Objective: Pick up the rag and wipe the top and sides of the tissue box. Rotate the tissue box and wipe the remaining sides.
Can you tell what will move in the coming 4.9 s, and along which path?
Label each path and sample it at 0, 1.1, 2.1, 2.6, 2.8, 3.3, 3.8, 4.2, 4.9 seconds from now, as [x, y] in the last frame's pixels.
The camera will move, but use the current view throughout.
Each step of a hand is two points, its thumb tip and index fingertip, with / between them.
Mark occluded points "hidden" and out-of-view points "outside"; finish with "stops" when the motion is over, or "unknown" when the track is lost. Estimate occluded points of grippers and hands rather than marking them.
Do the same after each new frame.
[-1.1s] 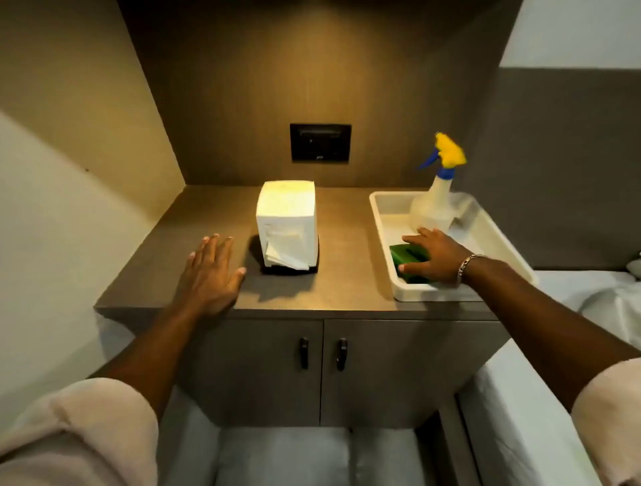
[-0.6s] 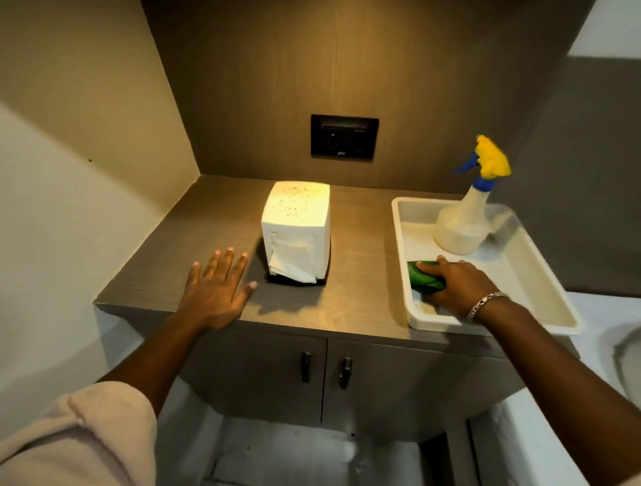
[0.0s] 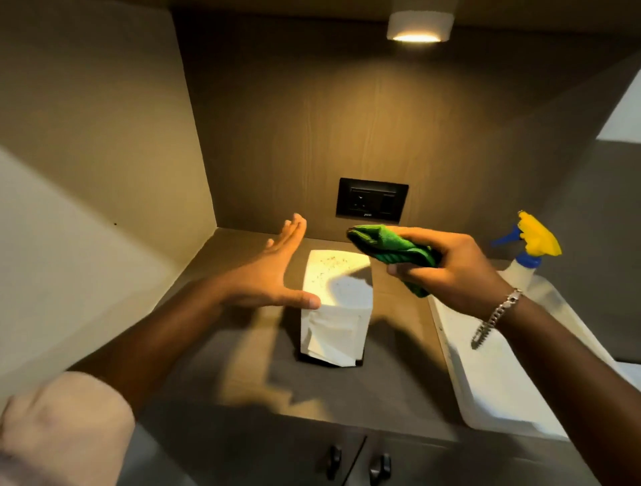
green rag: [393, 250] [330, 256] [397, 321] [389, 311] [385, 316] [386, 303] [341, 394] [407, 424] [403, 401]
white tissue box: [337, 305] [337, 308] [350, 315] [341, 317] [344, 319] [339, 321] [350, 319] [342, 320] [327, 343]
left hand: [321, 303]/[305, 217] [315, 313]/[328, 242] [347, 321]/[386, 263] [364, 283]/[382, 256] [364, 284]/[381, 256] [359, 281]/[378, 254] [368, 284]/[374, 252] [339, 328]/[358, 261] [390, 320]/[302, 293]
right hand: [394, 270]/[383, 228] [344, 274]/[317, 244] [390, 329]/[404, 301] [377, 322]/[397, 294] [380, 329]/[392, 300] [388, 308]/[391, 276] [342, 425]/[346, 373] [405, 414]/[418, 384] [388, 414]/[421, 380]

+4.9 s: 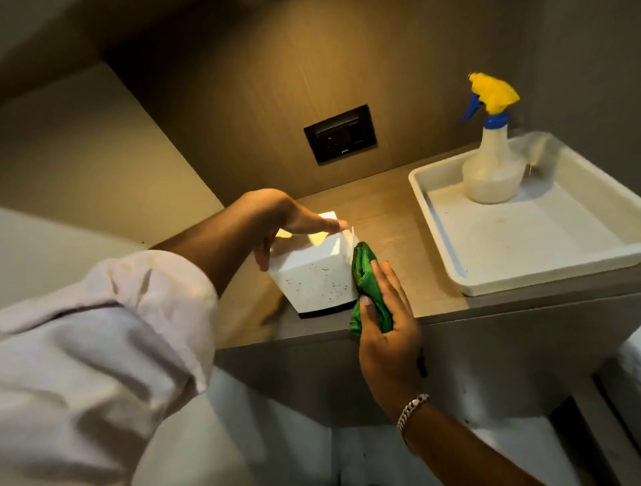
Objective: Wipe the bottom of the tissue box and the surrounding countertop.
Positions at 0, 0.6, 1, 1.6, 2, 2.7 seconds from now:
green rag: [368, 286] [304, 311] [314, 283] [291, 295] [247, 332] [468, 239]
white tissue box: [317, 269] [312, 276] [302, 275] [315, 267] [305, 275] [317, 270]
left hand: [352, 229]/[289, 239] [326, 242]/[355, 213] [325, 234]/[352, 207] [325, 236]/[352, 207] [320, 238]/[350, 207] [320, 236]/[315, 204]
right hand: [364, 300]/[380, 265] [301, 338]/[305, 301] [305, 310]/[312, 274] [281, 322]/[286, 287] [255, 358]/[242, 320] [469, 260]/[449, 231]

